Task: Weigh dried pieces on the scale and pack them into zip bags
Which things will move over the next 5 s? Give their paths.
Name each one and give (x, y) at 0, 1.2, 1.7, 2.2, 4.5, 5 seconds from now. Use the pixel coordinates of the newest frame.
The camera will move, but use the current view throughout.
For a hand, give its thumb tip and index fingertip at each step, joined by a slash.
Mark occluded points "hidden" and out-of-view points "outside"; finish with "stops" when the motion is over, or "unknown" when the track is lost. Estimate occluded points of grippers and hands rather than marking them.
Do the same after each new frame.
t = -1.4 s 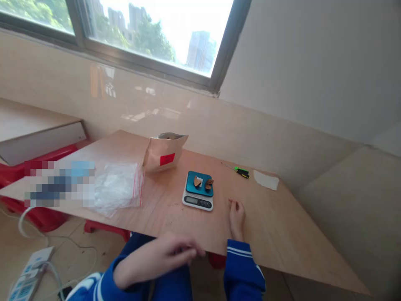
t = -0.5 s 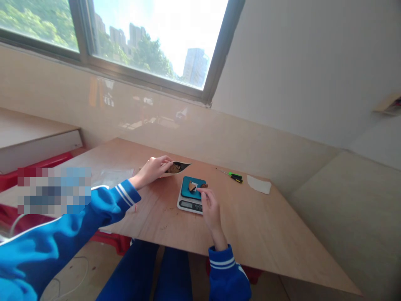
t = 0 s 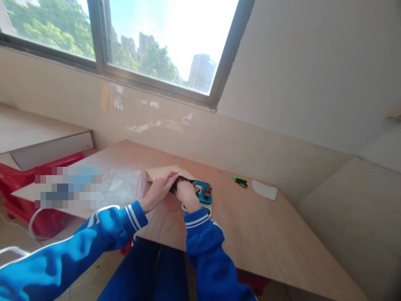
curved brown and tan dried piece: hidden (204, 192) (196, 189) stops
left hand: (178, 176)/(181, 176) (176, 164)/(174, 166) (177, 167)/(175, 168) (177, 169)/(176, 171) (180, 171)/(181, 173) (180, 171)/(181, 173)
right hand: (176, 185)/(176, 178) (206, 194)/(208, 192) (194, 199)/(194, 193) (216, 194)/(212, 192) (182, 188)/(175, 182) (182, 184)/(172, 182)

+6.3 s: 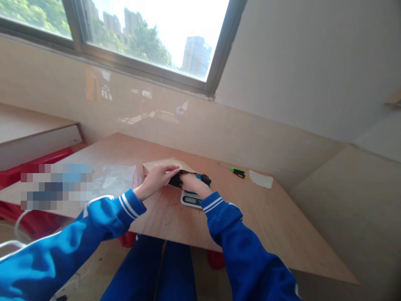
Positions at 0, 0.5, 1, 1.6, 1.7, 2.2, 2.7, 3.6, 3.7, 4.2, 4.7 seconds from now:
kraft paper pouch with red label: (166, 171) (166, 171) (166, 172) (170, 169) (168, 162) (166, 162) (166, 152) stops
clear zip bag with red seal: (116, 181) (116, 181) (116, 181) (116, 181) (116, 181) (116, 181) (116, 181) (116, 181) (116, 181) (140, 182) (170, 183)
left hand: (181, 170)/(183, 171) (181, 172)/(184, 172) (179, 170)/(181, 171) (172, 159)/(172, 161) (168, 152)/(168, 153) (159, 159)/(157, 150) (156, 125)/(151, 138) (144, 165)/(143, 162) (139, 176)/(138, 172) (146, 181)/(147, 180) (168, 181)/(167, 180)
right hand: (179, 181)/(173, 172) (179, 183)/(174, 174) (180, 185)/(178, 181) (202, 184)/(207, 181) (206, 186)/(210, 186) (218, 188)/(213, 188) (223, 195)/(217, 196) (223, 195)/(217, 197) (223, 195)/(217, 197) (190, 191)/(186, 192) (199, 187)/(202, 183)

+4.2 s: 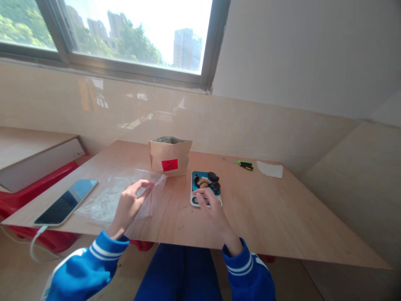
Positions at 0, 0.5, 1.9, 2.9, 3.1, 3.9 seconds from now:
clear zip bag with red seal: (145, 191) (176, 191) (187, 195) (185, 195) (185, 196) (180, 188)
tan dried piece: (204, 185) (204, 185) (194, 187) hidden hidden hidden
curved brown and tan dried piece: (201, 180) (201, 180) (194, 187) hidden hidden hidden
dark round dried piece: (216, 186) (214, 186) (196, 189) hidden hidden hidden
left hand: (152, 189)/(153, 187) (174, 186)/(173, 184) (183, 188)/(182, 190) (174, 188)/(173, 193) (174, 188)/(174, 192) (166, 190)/(165, 194)
right hand: (199, 193)/(195, 195) (207, 186)/(209, 182) (187, 187)/(183, 176) (201, 182)/(204, 177) (203, 176)/(208, 172) (189, 197)/(191, 185)

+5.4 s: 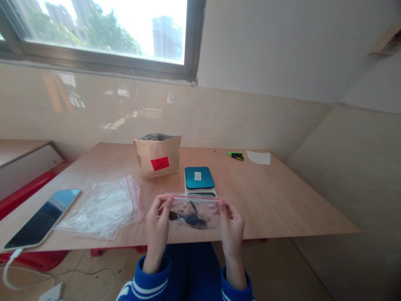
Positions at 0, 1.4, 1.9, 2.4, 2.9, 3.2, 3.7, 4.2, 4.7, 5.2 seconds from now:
left hand: (173, 198)/(173, 202) (169, 200)/(172, 205) (172, 199)/(173, 204) (174, 200)/(173, 203) (178, 202)/(177, 203) (177, 201)/(176, 204) (176, 201)/(176, 204) (177, 201)/(176, 206) (177, 202)/(176, 208) (178, 205)/(180, 205)
right hand: (221, 200)/(213, 205) (225, 202)/(217, 207) (216, 201)/(211, 204) (218, 201)/(216, 204) (209, 202)/(207, 201) (210, 204)/(208, 204) (212, 204)/(209, 209) (213, 204)/(208, 204) (214, 204)/(210, 209) (216, 203)/(211, 211)

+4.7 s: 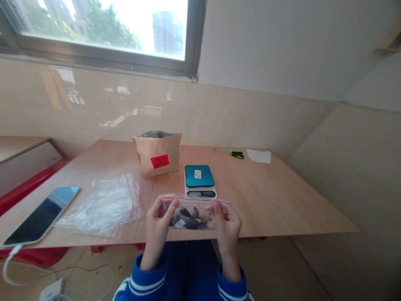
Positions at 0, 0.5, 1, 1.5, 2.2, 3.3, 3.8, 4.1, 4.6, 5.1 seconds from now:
clear zip bag with red seal: (193, 213) (194, 215) (193, 216) (195, 215) (194, 216) (194, 215) (196, 219) (200, 225) (239, 184) (232, 181)
left hand: (177, 200)/(176, 205) (178, 203)/(180, 203) (182, 204)/(182, 206) (184, 204)/(184, 205) (189, 207)/(188, 207) (191, 208)/(190, 209) (186, 205)/(191, 211) (181, 204)/(194, 208) (151, 144)/(152, 134) (150, 144)/(157, 137)
right hand: (214, 202)/(209, 207) (216, 201)/(211, 209) (205, 205)/(205, 205) (208, 204)/(208, 208) (202, 206)/(201, 209) (197, 206)/(196, 208) (208, 203)/(200, 211) (224, 202)/(213, 216) (247, 167)/(250, 173) (232, 179)/(235, 174)

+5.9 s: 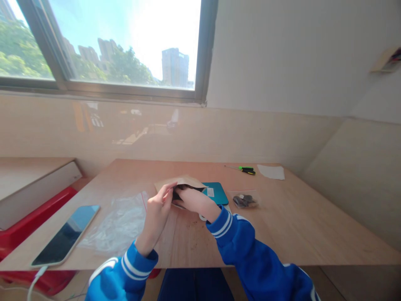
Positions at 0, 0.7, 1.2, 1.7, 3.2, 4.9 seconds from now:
kraft paper pouch with red label: (179, 191) (181, 189) (182, 184) (183, 184) (177, 173) (183, 190)
dark flat dried pieces: hidden (192, 189) (200, 180) (212, 194) (213, 200) hidden
left hand: (173, 190)/(178, 184) (175, 185)/(179, 181) (174, 179)/(178, 173) (173, 179)/(177, 174) (168, 162)/(162, 158) (184, 204)/(184, 190)
right hand: (173, 198)/(170, 193) (195, 191)/(187, 189) (202, 180)/(200, 175) (215, 192)/(209, 190) (222, 190)/(215, 182) unknown

